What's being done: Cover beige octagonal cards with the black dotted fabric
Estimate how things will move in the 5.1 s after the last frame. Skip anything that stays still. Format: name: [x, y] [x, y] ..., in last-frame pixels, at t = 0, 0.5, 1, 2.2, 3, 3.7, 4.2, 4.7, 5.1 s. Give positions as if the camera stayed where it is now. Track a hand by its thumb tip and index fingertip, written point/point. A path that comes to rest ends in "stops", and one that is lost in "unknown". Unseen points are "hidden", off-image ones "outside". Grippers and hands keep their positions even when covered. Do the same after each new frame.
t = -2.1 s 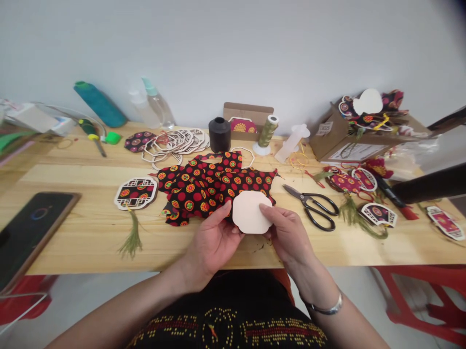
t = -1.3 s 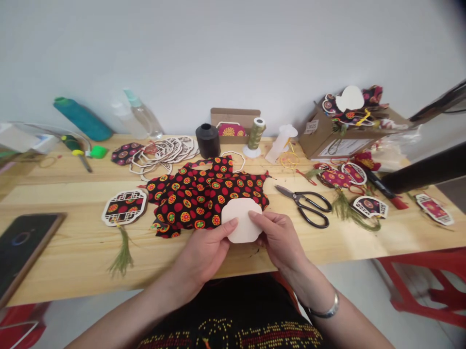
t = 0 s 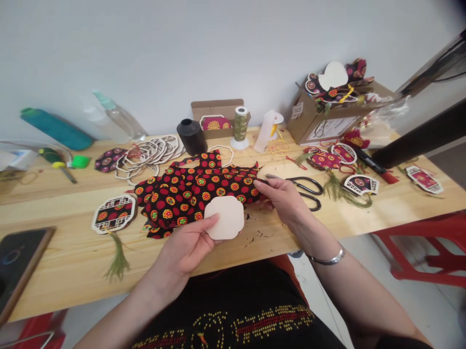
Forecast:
right hand: [251, 181]/[255, 191] [251, 191]/[251, 201] [231, 212]/[243, 227] [234, 214]/[243, 229] [233, 214]/[243, 229] [231, 216]/[244, 234] stops

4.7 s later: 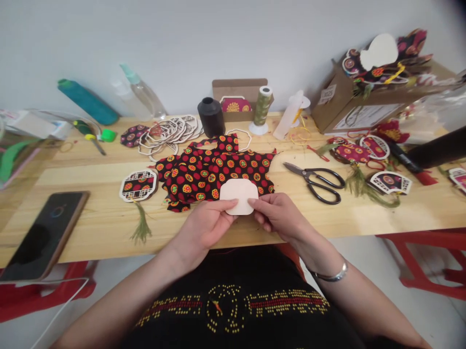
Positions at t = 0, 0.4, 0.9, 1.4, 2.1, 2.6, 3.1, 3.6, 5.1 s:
beige octagonal card: [239, 197] [238, 197] [229, 195] [225, 198] [228, 202] [235, 202] [237, 203] [240, 207] [239, 207]
black scissors: [312, 178] [312, 178] [311, 176] [311, 176] [301, 200] [314, 176] stops
left hand: [241, 199]/[243, 179] [241, 197]/[244, 181] [230, 197]/[227, 181] [226, 200]/[225, 182] [230, 202]/[228, 185] [237, 203]/[241, 192] [237, 204]/[241, 185] [238, 205]/[246, 189] [221, 188]/[240, 187]
right hand: [248, 199]/[258, 216] [246, 200]/[257, 219] [326, 179]/[324, 163] [328, 187]/[321, 179] [290, 208]/[299, 205] [299, 179]/[296, 177] [244, 206]/[252, 216] [242, 199]/[260, 208] [243, 201]/[256, 212]

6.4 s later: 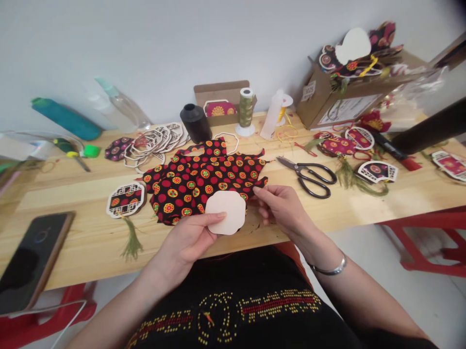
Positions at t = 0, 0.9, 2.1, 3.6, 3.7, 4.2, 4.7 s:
beige octagonal card: [226, 212] [226, 210] [221, 211] [216, 206] [217, 207] [226, 216] [227, 217]
black scissors: [306, 174] [306, 174] [302, 171] [285, 221] [289, 214] [236, 167] [227, 170]
left hand: [227, 214]/[227, 195] [234, 213]/[234, 197] [225, 215]/[223, 194] [219, 209]/[217, 190] [220, 210]/[218, 192] [230, 218]/[233, 205] [231, 219]/[233, 204]
right hand: [252, 188]/[261, 203] [237, 211]/[251, 222] [304, 180]/[302, 178] [284, 226]/[279, 240] [281, 212]/[279, 222] [225, 183]/[240, 177] [224, 188]/[226, 180]

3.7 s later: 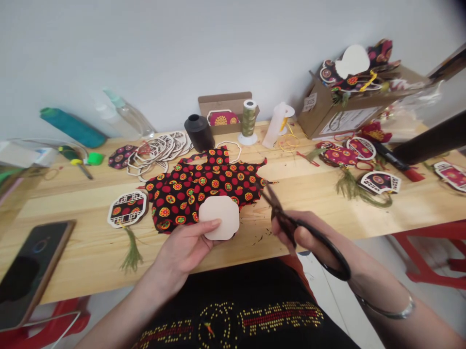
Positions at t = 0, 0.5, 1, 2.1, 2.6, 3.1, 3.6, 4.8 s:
beige octagonal card: [219, 217] [229, 227] [230, 228] [223, 219] [223, 220] [219, 217] [214, 203] [219, 203]
black scissors: [294, 228] [241, 178] [232, 181] [263, 190] [260, 181] [293, 199] [270, 242] [255, 235]
left hand: [223, 220]/[221, 201] [233, 229]/[236, 215] [234, 230]/[236, 213] [227, 223]/[226, 199] [226, 224]/[224, 201] [222, 221]/[221, 200] [215, 207]/[212, 184] [220, 207]/[217, 185]
right hand: [287, 227]/[283, 236] [229, 194]/[244, 188] [227, 199]/[229, 191] [248, 206]/[257, 201] [252, 197]/[253, 191] [275, 204]/[271, 211] [253, 238]/[257, 257] [240, 227]/[249, 261]

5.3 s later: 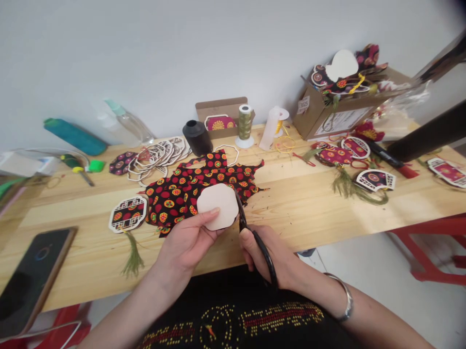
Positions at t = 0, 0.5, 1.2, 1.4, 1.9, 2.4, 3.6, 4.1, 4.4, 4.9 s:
beige octagonal card: [218, 207] [218, 206] [215, 212] [215, 211] [217, 213] [218, 216] [219, 221] [219, 221] [222, 222] [223, 223]
black scissors: [250, 233] [252, 233] [260, 235] [259, 236] [257, 235] [263, 236] [271, 236] [268, 236] stops
left hand: [219, 211]/[217, 190] [219, 211]/[215, 189] [217, 216]/[212, 193] [216, 216]/[212, 192] [218, 217]/[215, 194] [221, 220]/[219, 198] [220, 223]/[223, 203] [221, 222]/[224, 203] [223, 224]/[226, 204] [225, 225]/[228, 208]
right hand: [235, 230]/[249, 261] [238, 231]/[252, 259] [256, 228]/[262, 261] [253, 233]/[258, 260] [249, 232]/[256, 260] [256, 230]/[272, 260] [260, 244]/[286, 249] [259, 242]/[283, 250] [260, 236]/[278, 257] [259, 239]/[277, 256]

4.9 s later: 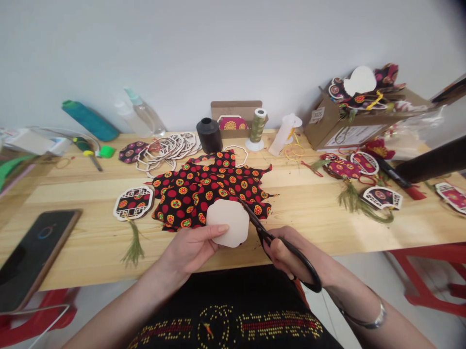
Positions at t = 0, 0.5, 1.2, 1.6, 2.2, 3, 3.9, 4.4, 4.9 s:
beige octagonal card: [228, 223] [226, 223] [228, 228] [228, 229] [229, 232] [229, 236] [228, 239] stops
black scissors: [273, 241] [275, 240] [281, 243] [282, 243] [282, 241] [284, 241] [281, 239] [280, 237] [277, 237]
left hand: [231, 225]/[234, 208] [230, 225]/[232, 213] [231, 230]/[234, 215] [230, 231]/[233, 222] [231, 233]/[233, 220] [231, 238]/[232, 224] [229, 241]/[232, 228] [228, 240]/[230, 226] [229, 242]/[230, 230]
right hand: [266, 243]/[281, 262] [270, 238]/[284, 259] [280, 245]/[289, 262] [276, 242]/[288, 260] [274, 246]/[295, 260] [278, 254]/[294, 256] [267, 259]/[289, 255] [272, 255]/[289, 250] [263, 258]/[283, 250]

